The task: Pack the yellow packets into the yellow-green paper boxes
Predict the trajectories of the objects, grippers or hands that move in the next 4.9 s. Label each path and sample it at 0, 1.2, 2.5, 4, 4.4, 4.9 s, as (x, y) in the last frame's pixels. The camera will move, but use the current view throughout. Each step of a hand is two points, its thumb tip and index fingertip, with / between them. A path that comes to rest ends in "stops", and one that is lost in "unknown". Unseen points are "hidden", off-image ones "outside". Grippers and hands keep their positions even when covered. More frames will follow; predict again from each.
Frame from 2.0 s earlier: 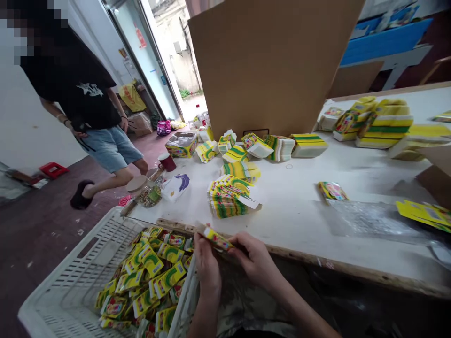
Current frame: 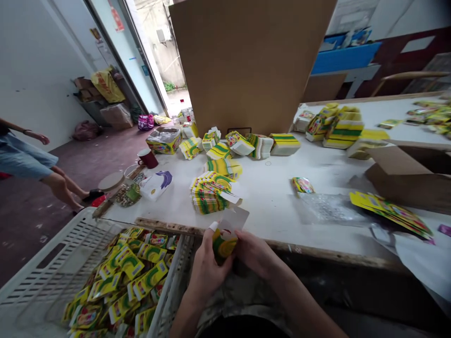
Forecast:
yellow-green paper box: hidden hidden (219, 183) (207, 232) (209, 246) (230, 249)
left hand: (230, 253)/(215, 224) (232, 263)/(223, 238) (143, 245)/(156, 238) (202, 234)/(199, 228) (202, 253)/(196, 215) (237, 260)/(228, 233)
right hand: (232, 231)/(220, 232) (231, 250)/(223, 248) (225, 188)/(230, 186) (209, 245)/(210, 236) (226, 244)/(215, 245) (227, 233)/(215, 223)

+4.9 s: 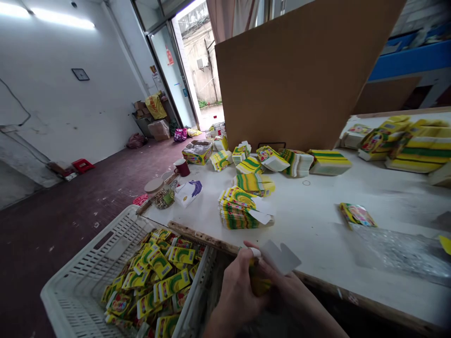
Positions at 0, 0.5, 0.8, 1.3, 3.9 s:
yellow-green paper box: (261, 274) (252, 257) (245, 263) (256, 266) hidden
left hand: (269, 288)/(260, 255) (257, 276)/(245, 247) (257, 286)/(250, 258) (262, 281)/(251, 251) unknown
right hand: (260, 255)/(245, 241) (262, 259)/(249, 239) (261, 273)/(250, 260) (265, 254)/(257, 237) unknown

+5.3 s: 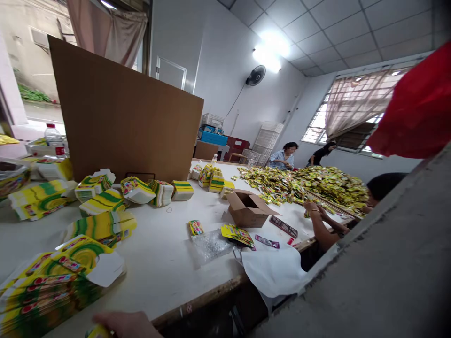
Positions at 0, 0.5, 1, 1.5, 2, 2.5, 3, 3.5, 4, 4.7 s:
yellow-green paper box: (85, 255) (85, 255) (85, 251) (89, 252) outside outside outside outside outside outside

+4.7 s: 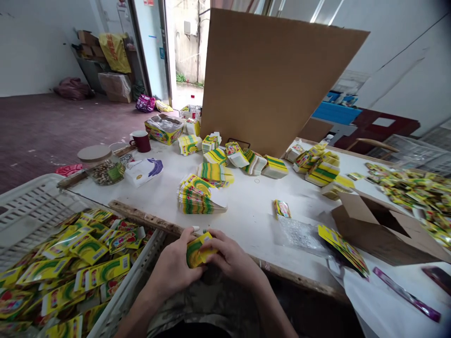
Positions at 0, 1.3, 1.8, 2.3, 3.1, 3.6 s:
yellow-green paper box: (199, 186) (177, 217) (181, 233) (193, 246) (201, 244) (195, 243)
left hand: (201, 263)/(197, 229) (162, 232)/(172, 218) (174, 232)/(177, 224) (202, 263)/(196, 227) (198, 255)/(195, 230) (194, 254)/(197, 231)
right hand: (207, 257)/(199, 249) (193, 228)/(197, 224) (189, 245)/(191, 240) (208, 248)/(200, 239) (207, 247)/(201, 224) (202, 254)/(194, 233)

